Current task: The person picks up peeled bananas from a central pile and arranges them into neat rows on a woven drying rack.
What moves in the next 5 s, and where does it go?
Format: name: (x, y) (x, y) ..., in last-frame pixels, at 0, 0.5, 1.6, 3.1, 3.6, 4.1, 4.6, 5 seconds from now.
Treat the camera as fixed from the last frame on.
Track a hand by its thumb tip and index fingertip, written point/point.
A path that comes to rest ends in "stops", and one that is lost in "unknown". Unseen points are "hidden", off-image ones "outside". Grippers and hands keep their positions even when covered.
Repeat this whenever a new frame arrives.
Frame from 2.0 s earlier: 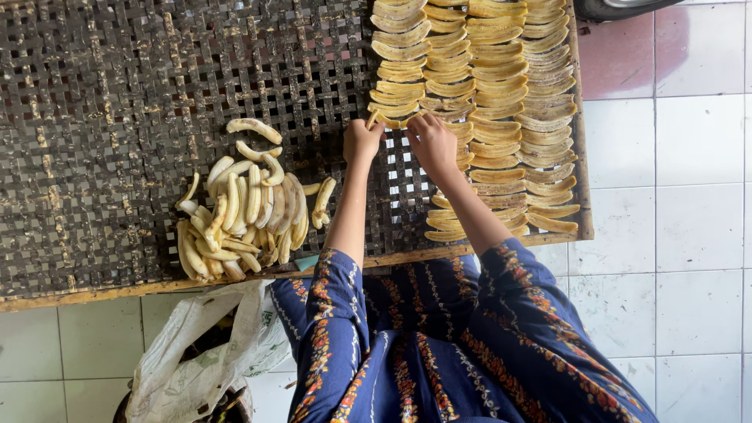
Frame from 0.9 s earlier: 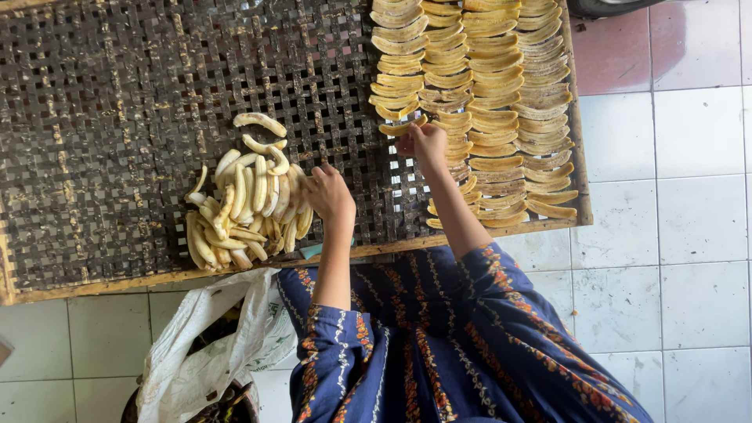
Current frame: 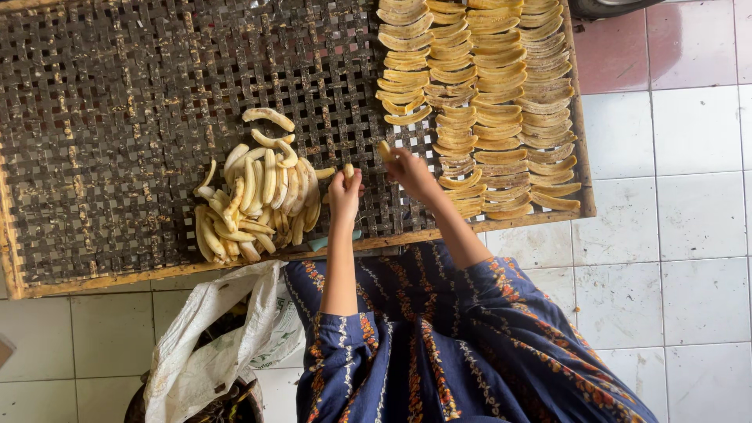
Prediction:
yellow banana slice: (384, 150) (425, 153) (422, 213) (416, 114) stops
short banana slice: (349, 172) (351, 183) (395, 210) (390, 129) (392, 126) (397, 129) (384, 134) (420, 120)
small banana piece: (332, 191) (332, 191) (332, 191) (332, 191) (332, 191) (332, 191) (345, 178) (356, 168)
left hand: (359, 174)/(360, 174) (355, 181)/(360, 176) (383, 211)/(385, 205) (392, 130)/(385, 125) (387, 135)/(386, 126) (370, 154)/(369, 144) (328, 207)/(331, 192) (330, 204)/(332, 194)
right hand: (388, 166)/(389, 165) (437, 152)/(433, 148) (433, 209)/(430, 202) (404, 138)/(403, 125) (398, 126)/(397, 136) (405, 139)/(411, 129) (394, 141)/(392, 132) (434, 132)/(427, 119)

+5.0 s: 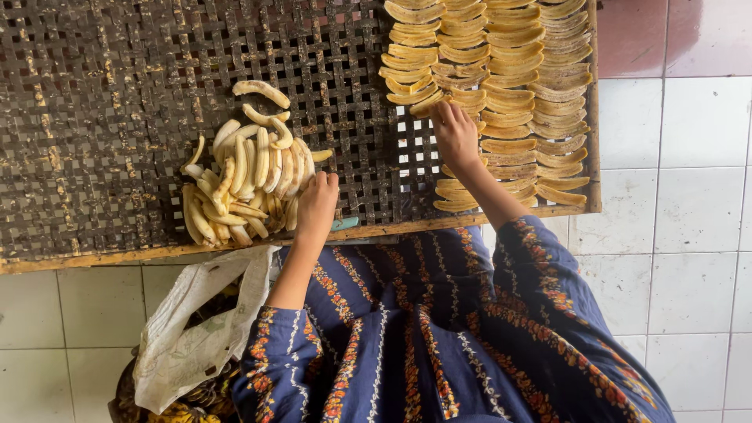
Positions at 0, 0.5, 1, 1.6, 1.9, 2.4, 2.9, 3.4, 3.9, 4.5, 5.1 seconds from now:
short banana slice: (427, 106) (432, 109) (428, 112) (423, 116) (419, 123) (422, 116) (420, 120) stops
small banana piece: (354, 160) (370, 147) (395, 110) (396, 110) (397, 109) (386, 107) (393, 113) (391, 114) (407, 106) stops
left hand: (326, 192)/(329, 182) (374, 151)/(376, 146) (388, 111)/(386, 111) (396, 113)/(387, 112) (398, 115)/(390, 111) (389, 112)/(382, 114) (394, 113)/(389, 109) (390, 115)/(385, 110) (399, 114)/(398, 109) (395, 114)/(389, 109) (397, 113)/(386, 112)
right hand: (440, 120)/(434, 105) (380, 157)/(375, 149) (404, 110)/(403, 105) (436, 111)/(439, 93) (423, 122)/(429, 109) (430, 115)/(429, 109) (432, 116)/(430, 111) (433, 104)/(438, 92) (412, 113)/(417, 101) (433, 97)/(435, 94) (429, 106)/(433, 103)

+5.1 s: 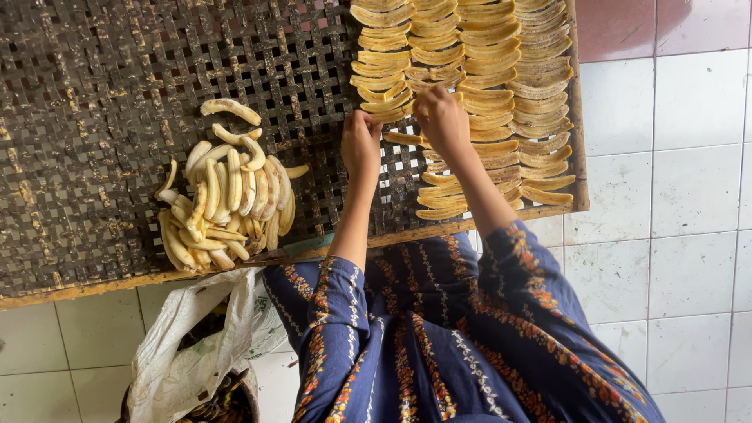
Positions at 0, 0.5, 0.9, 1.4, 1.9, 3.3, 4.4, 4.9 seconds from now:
short banana slice: (404, 139) (401, 134) (400, 116) (399, 117) (403, 118) (398, 121) (417, 118) (417, 118)
curved banana slice: hidden hidden hidden hidden hidden hidden (302, 188) (386, 168)
left hand: (379, 122)/(368, 122) (363, 131)/(360, 117) (382, 131)/(383, 116) (375, 130)/(380, 125) (393, 131)/(387, 128) (375, 119)/(369, 120) (317, 176)/(308, 166) (325, 185)/(324, 171)
right hand: (411, 114)/(415, 110) (393, 136)/(404, 130) (404, 122)/(407, 114) (406, 119)/(408, 109) (413, 130)/(408, 115) (409, 123)/(405, 115) (337, 195)/(329, 169) (395, 151)/(383, 153)

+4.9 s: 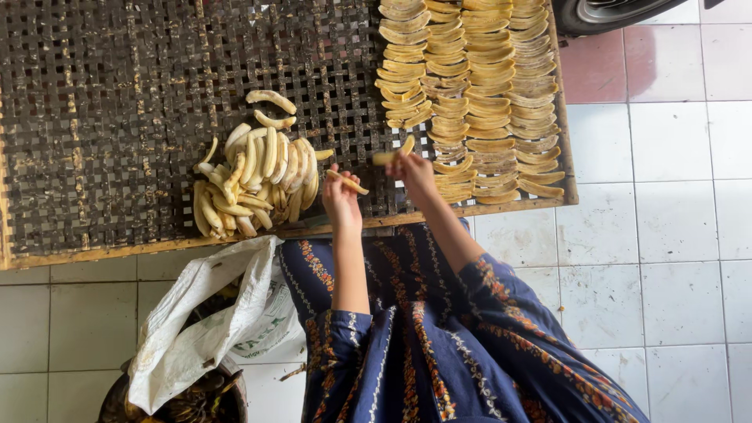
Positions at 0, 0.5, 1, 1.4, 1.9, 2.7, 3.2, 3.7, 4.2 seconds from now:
curved banana slice: (395, 154) (416, 128) stops
curved banana slice: (348, 182) (364, 205) (385, 195) (409, 146) (416, 141) stops
yellow banana slice: hidden hidden hidden hidden hidden (287, 138) (365, 168) (415, 146) (414, 145)
left hand: (342, 172)/(342, 163) (342, 184)/(347, 176) (366, 174)/(372, 166) (352, 181)/(337, 170) (304, 158)/(274, 142) (297, 157)/(292, 151) (371, 168)/(367, 165) (313, 162)/(284, 141) (289, 136)/(264, 126)
right hand: (401, 151)/(391, 155) (420, 125)/(416, 137) (400, 178)/(391, 175) (421, 137)/(425, 130) (430, 145)/(436, 137) (398, 181)/(396, 177) (388, 165)/(379, 165) (424, 147)/(443, 134) (401, 172)/(406, 152)

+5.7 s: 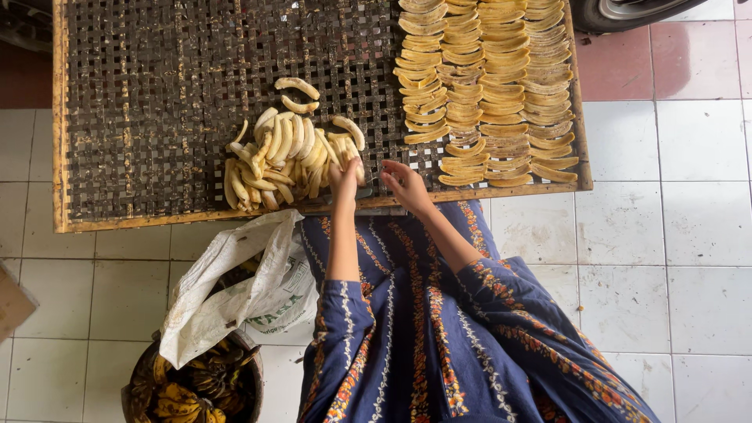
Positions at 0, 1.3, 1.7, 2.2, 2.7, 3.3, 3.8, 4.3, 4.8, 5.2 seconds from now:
handful of banana slices: (349, 157) (363, 196) (364, 197) (367, 200) (366, 200) (366, 201) (372, 199) stops
thin banana slice: hidden (413, 150) (414, 150) (411, 149) (417, 134) (418, 132) (411, 134) (415, 135) stops
left hand: (358, 158)/(353, 158) (358, 190)/(357, 178) (359, 192)/(358, 181) (361, 194)/(361, 184) (362, 196)/(361, 185) (362, 196)/(361, 185) (371, 190)/(372, 186) stops
right hand: (382, 176)/(382, 161) (421, 146)/(416, 145) (415, 152)/(419, 151) (411, 151)/(423, 143) (390, 159)/(396, 140) (391, 156)/(383, 142) (421, 141)/(420, 138) (436, 136)/(435, 128) (436, 141)/(436, 132) (434, 149)/(433, 140)

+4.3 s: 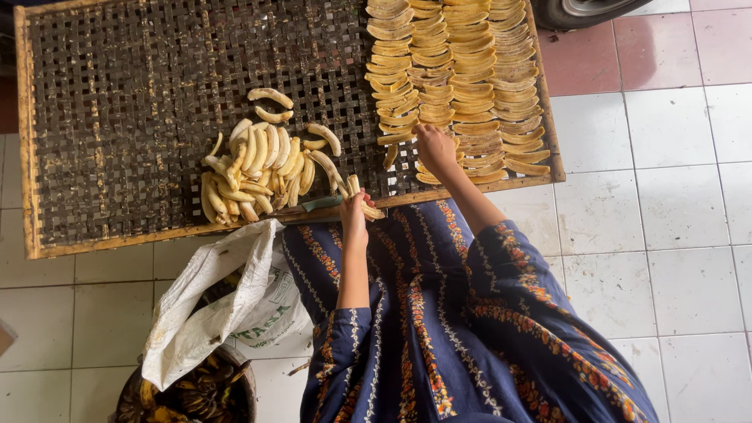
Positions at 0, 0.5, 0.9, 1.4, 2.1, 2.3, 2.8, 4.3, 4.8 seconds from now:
handful of banana slices: (362, 202) (361, 201) (359, 203) (360, 204) (359, 205) (359, 204) (362, 205) (350, 189) (360, 203)
short banana slice: (390, 156) (390, 156) (390, 156) (390, 148) (403, 141) stops
right hand: (417, 139)/(415, 131) (417, 144)/(416, 135) (416, 152)/(414, 143) (387, 160)/(383, 152) (374, 157)/(370, 149) (385, 159)/(380, 147) (382, 160)/(377, 149) (363, 201)/(364, 183) (373, 195)/(372, 173)

